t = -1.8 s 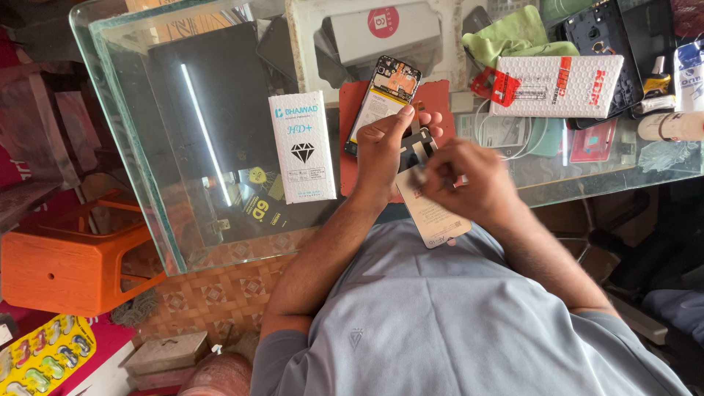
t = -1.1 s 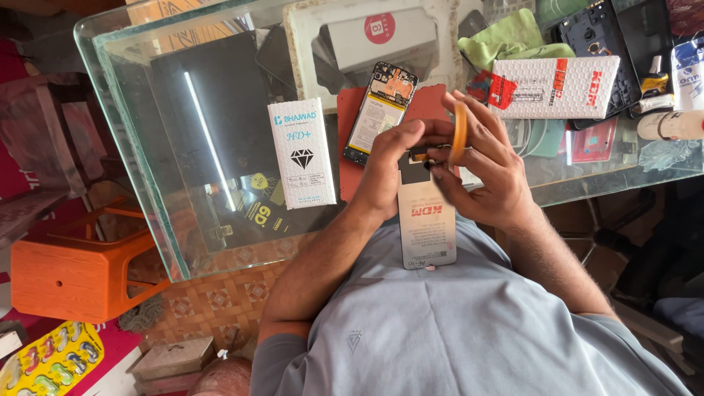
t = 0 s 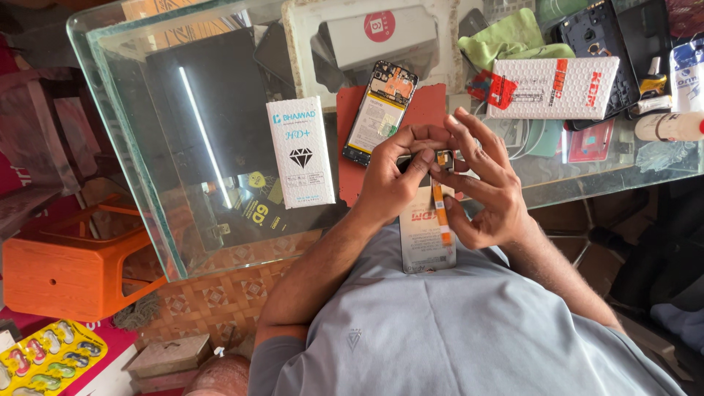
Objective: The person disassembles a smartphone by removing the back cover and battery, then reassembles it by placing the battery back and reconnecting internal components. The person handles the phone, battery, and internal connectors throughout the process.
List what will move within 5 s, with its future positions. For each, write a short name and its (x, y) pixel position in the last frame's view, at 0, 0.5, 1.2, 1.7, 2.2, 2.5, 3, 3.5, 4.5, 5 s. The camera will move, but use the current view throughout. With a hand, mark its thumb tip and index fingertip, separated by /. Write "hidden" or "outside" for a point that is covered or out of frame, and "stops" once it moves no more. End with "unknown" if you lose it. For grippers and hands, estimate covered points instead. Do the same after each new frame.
replacement phone screen with orange flex cable: (427, 215) (426, 210) (498, 146) (537, 79) stops
opened smartphone body: (381, 112) (381, 112) (388, 102) (391, 111) (379, 122) (404, 130) (412, 134) (405, 131) (402, 140) (408, 141)
white phone battery with yellow edges: (375, 124) (375, 124) (388, 111) (391, 118) (383, 137) (411, 145) (420, 148) (413, 145) (410, 153) (414, 154)
left hand: (435, 151)/(446, 136) (431, 149)/(418, 117) (415, 125)/(386, 99) (404, 121)/(370, 89) (407, 116)/(369, 88) (391, 112)/(393, 105) (394, 122)/(403, 113) (383, 116)/(389, 108) (386, 114)/(391, 118) (395, 117)/(400, 121)
right hand: (452, 199)/(432, 170) (459, 233)/(437, 211) (543, 131)/(539, 135) (522, 115)/(559, 90) (519, 108)/(550, 90) (428, 156)/(442, 136) (429, 149)/(443, 126) (429, 153)/(437, 130) (428, 160)/(425, 147) (440, 144)/(445, 137)

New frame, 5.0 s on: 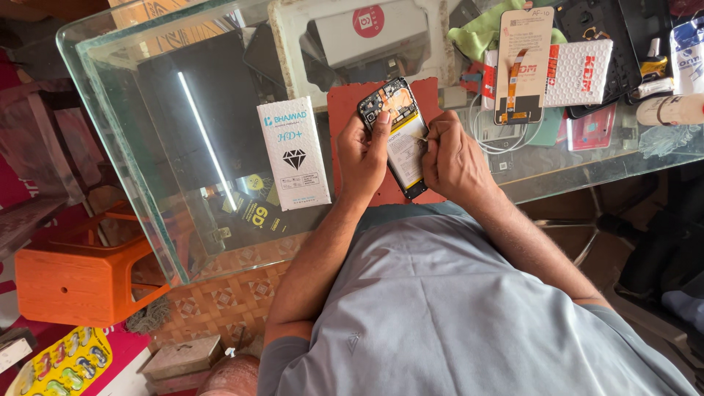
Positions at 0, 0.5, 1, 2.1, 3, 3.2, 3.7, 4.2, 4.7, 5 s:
opened smartphone body: (399, 139) (397, 138) (396, 133) (391, 137) (393, 137) (396, 132) (396, 131) (396, 127) (366, 149) (371, 154)
white phone battery with yellow edges: (406, 152) (406, 151) (407, 145) (403, 148) (405, 147) (409, 138) (408, 135) (459, 120) (446, 79) (472, 80)
left hand: (385, 115)/(391, 119) (377, 114)/(387, 113) (373, 117)/(378, 113) (375, 110)/(383, 111) (380, 109)/(382, 107) (385, 105)/(385, 101) (381, 104)/(381, 100) (372, 102)/(380, 107) (376, 116)/(339, 100) (396, 126)/(345, 106)
right hand: (432, 140)/(436, 133) (445, 137)/(444, 135) (412, 151)/(431, 119) (419, 143)/(421, 135) (424, 126)/(426, 122) (431, 114)/(437, 117) (432, 112)/(437, 115) (468, 120)/(469, 120) (486, 66)/(476, 68) (502, 69)/(492, 66)

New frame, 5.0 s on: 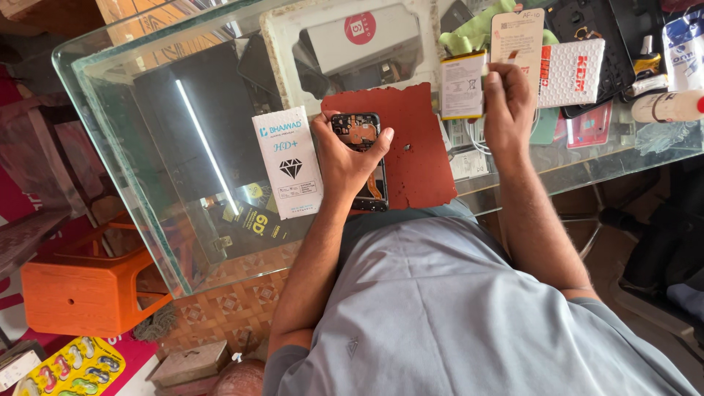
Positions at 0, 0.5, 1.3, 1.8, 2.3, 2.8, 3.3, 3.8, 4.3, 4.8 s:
replacement phone screen with orange flex cable: (518, 59) (518, 59) (510, 74) (522, 132) (427, 182) (418, 204) (394, 207) (395, 210) (386, 204) (370, 192)
opened smartphone body: (365, 161) (362, 161) (356, 165) (362, 172) (381, 180) (380, 181) (376, 183) (375, 186) (396, 195) (379, 184)
white phone battery with yellow edges: (462, 86) (452, 73) (440, 76) stops
left hand: (390, 132)/(339, 114) (382, 130)/(337, 114) (356, 162)/(330, 105) (338, 197)/(323, 120) (359, 213)/(341, 125) (371, 218)/(346, 128) (400, 226)/(372, 136) (401, 230)/(376, 137) (376, 204)/(367, 127) (321, 162)/(354, 120)
right hand: (493, 72)/(483, 69) (525, 46)/(480, 46) (485, 101)/(536, 69) (549, 104)/(507, 75) (444, 206)/(440, 124) (434, 229)/(424, 158) (419, 227)/(409, 151) (416, 231)/(405, 171) (420, 239)/(397, 169) (425, 205)/(436, 201)

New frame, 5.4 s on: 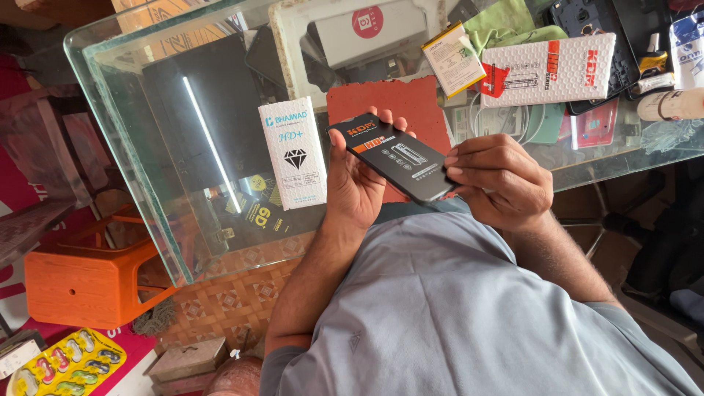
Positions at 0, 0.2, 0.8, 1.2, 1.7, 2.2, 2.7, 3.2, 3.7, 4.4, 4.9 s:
replacement phone screen with orange flex cable: (394, 156) (406, 109) (422, 128) (436, 144) (456, 166) (475, 201) (479, 206) (476, 199) (481, 211) (482, 210) (478, 205)
opened smartphone body: (394, 166) (408, 117) (404, 152) (437, 174) (451, 179) (479, 205) (482, 210) (477, 205) (484, 216) (485, 214) (482, 209)
left hand: (329, 133)/(373, 114) (326, 132)/(359, 112) (392, 161)/(382, 124) (421, 188)/(420, 151) (428, 202)/(424, 170) (432, 222)/(441, 197) (434, 226)/(442, 200) (433, 225)/(442, 196) (434, 224)/(449, 205) (432, 221)/(449, 203) (432, 221)/(444, 199)
right hand: (439, 180)/(454, 167) (449, 157)/(460, 133) (431, 175)/(446, 161) (428, 165)/(440, 158) (432, 188)/(471, 168) (467, 224)/(478, 186) (463, 230)/(482, 188) (455, 224)/(480, 182) (461, 237)/(489, 190) (461, 241)/(490, 190) (458, 233)/(483, 184)

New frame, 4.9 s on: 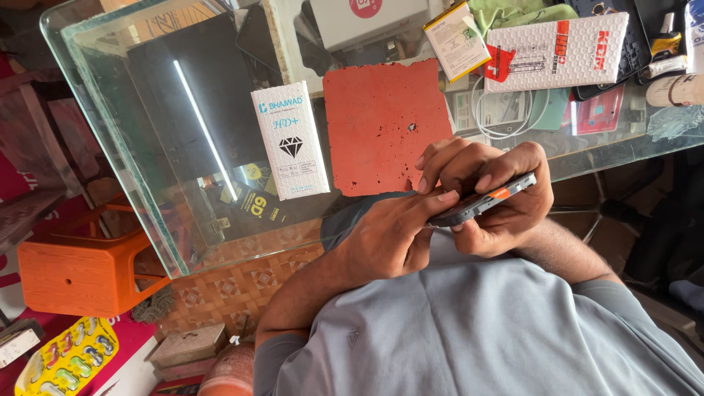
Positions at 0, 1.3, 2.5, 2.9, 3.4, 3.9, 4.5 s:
opened smartphone body: (483, 204) (362, 134) (379, 113) (403, 126) (423, 140) (430, 142) (409, 131)
white phone battery with yellow edges: (456, 41) (458, 45) (463, 97) (464, 86) stops
left hand: (431, 214)/(443, 193) (321, 128)/(370, 100) (377, 119)/(381, 94) (397, 131)/(403, 123) (417, 147)/(419, 149) (423, 151)/(423, 156) (402, 137)/(408, 149)
right hand: (458, 229)/(485, 178) (451, 80)/(486, 45) (471, 112)/(488, 88) (432, 138)/(451, 102) (418, 145)/(422, 123) (423, 139)/(426, 130) (447, 117)/(453, 96)

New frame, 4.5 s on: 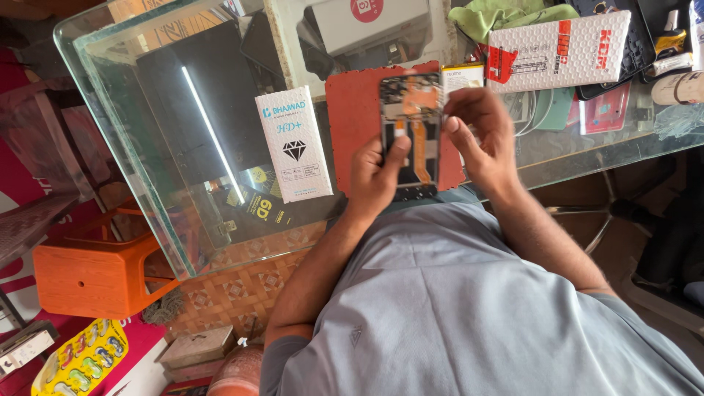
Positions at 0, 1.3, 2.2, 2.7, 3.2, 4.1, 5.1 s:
opened smartphone body: (410, 134) (371, 120) (384, 123) stops
white phone battery with yellow edges: (462, 81) (446, 131) (395, 152) (388, 152) (389, 148) (393, 145) (394, 144)
left hand: (403, 140)/(409, 152) (326, 134)/(368, 91) (397, 143)/(373, 99) (389, 134)/(381, 108) (378, 135)/(382, 108) (357, 137)/(389, 95) (362, 133)/(390, 103)
right hand: (448, 120)/(453, 99) (442, 159)/(474, 109) (391, 171)/(419, 132) (401, 182)/(404, 154) (402, 173)/(411, 150) (409, 138)/(420, 134) (418, 132)/(426, 137)

